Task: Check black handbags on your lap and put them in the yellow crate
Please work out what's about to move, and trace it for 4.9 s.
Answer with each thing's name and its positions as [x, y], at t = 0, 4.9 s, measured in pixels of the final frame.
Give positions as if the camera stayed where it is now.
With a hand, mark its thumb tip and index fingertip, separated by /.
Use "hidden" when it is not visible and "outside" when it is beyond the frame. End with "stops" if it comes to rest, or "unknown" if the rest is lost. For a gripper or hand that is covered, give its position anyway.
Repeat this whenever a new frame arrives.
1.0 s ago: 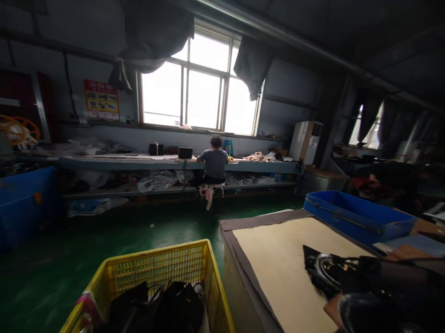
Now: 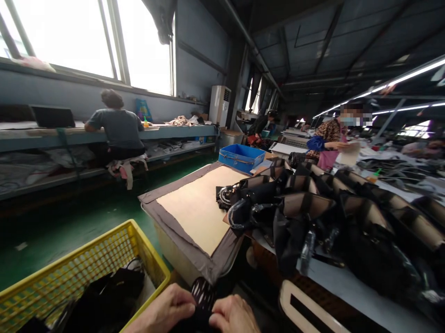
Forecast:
black handbag with wrapped handles: [198, 322] [45, 331]

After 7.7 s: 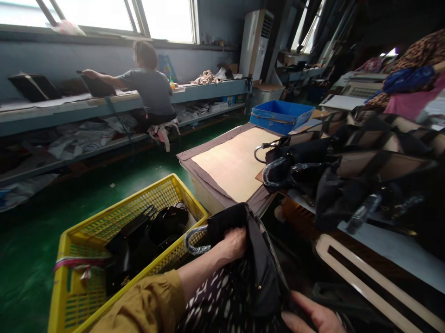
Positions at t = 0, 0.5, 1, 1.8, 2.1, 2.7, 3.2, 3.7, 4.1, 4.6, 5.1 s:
black handbag with wrapped handles: [254, 264] [243, 261] [237, 280] [244, 278] [243, 280] [248, 280] stops
left hand: [244, 245]/[246, 234] [236, 221]/[251, 197] [213, 224]/[226, 227] [231, 233]/[246, 232] [241, 238]/[242, 236] [246, 232]/[237, 233] [247, 233]/[240, 234] [244, 231]/[240, 230] [245, 230]/[241, 230] [247, 231]/[244, 233] [249, 233]/[247, 235]

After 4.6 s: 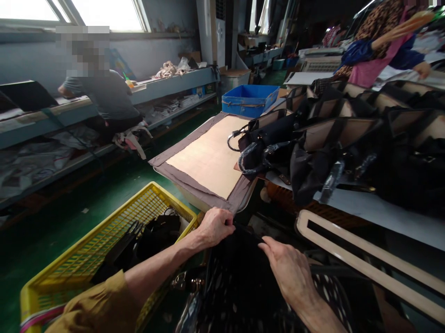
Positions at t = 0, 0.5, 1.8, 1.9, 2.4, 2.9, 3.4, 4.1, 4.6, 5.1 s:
black handbag with wrapped handles: [240, 279] [237, 278] [221, 271] [221, 271] [224, 275] [225, 276] [222, 274] [218, 270] stops
left hand: [231, 228]/[228, 231] [233, 230]/[231, 233] [217, 229]/[225, 221] [218, 230]/[232, 220] [225, 230]/[227, 232] [222, 226]/[223, 230] [222, 227]/[222, 229] [216, 227]/[218, 224] stops
right hand: [263, 244]/[261, 244] [254, 238]/[255, 245] [240, 231]/[239, 229] [240, 232]/[239, 230] [239, 230]/[239, 229] [238, 228]/[241, 235] [233, 224]/[229, 228] [228, 223]/[228, 228] [223, 224]/[221, 220] [224, 223]/[219, 218]

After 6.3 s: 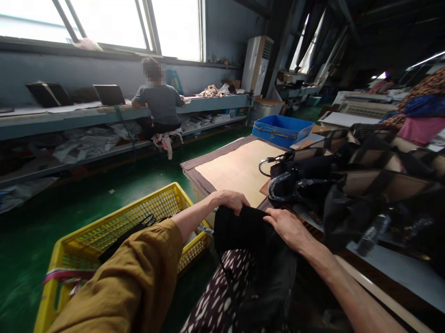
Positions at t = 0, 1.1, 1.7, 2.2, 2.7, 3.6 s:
black handbag with wrapped handles: [257, 254] [248, 286] [250, 285] stops
left hand: [237, 215]/[247, 217] [254, 250]/[253, 256] [254, 248]/[247, 253] [254, 247]/[247, 252] [254, 249]/[248, 255] [249, 244]/[242, 249]
right hand: [265, 217]/[266, 223] [269, 265]/[269, 275] [269, 266]/[272, 279] [267, 257]/[272, 272] [260, 256]/[267, 271] [256, 253]/[267, 265]

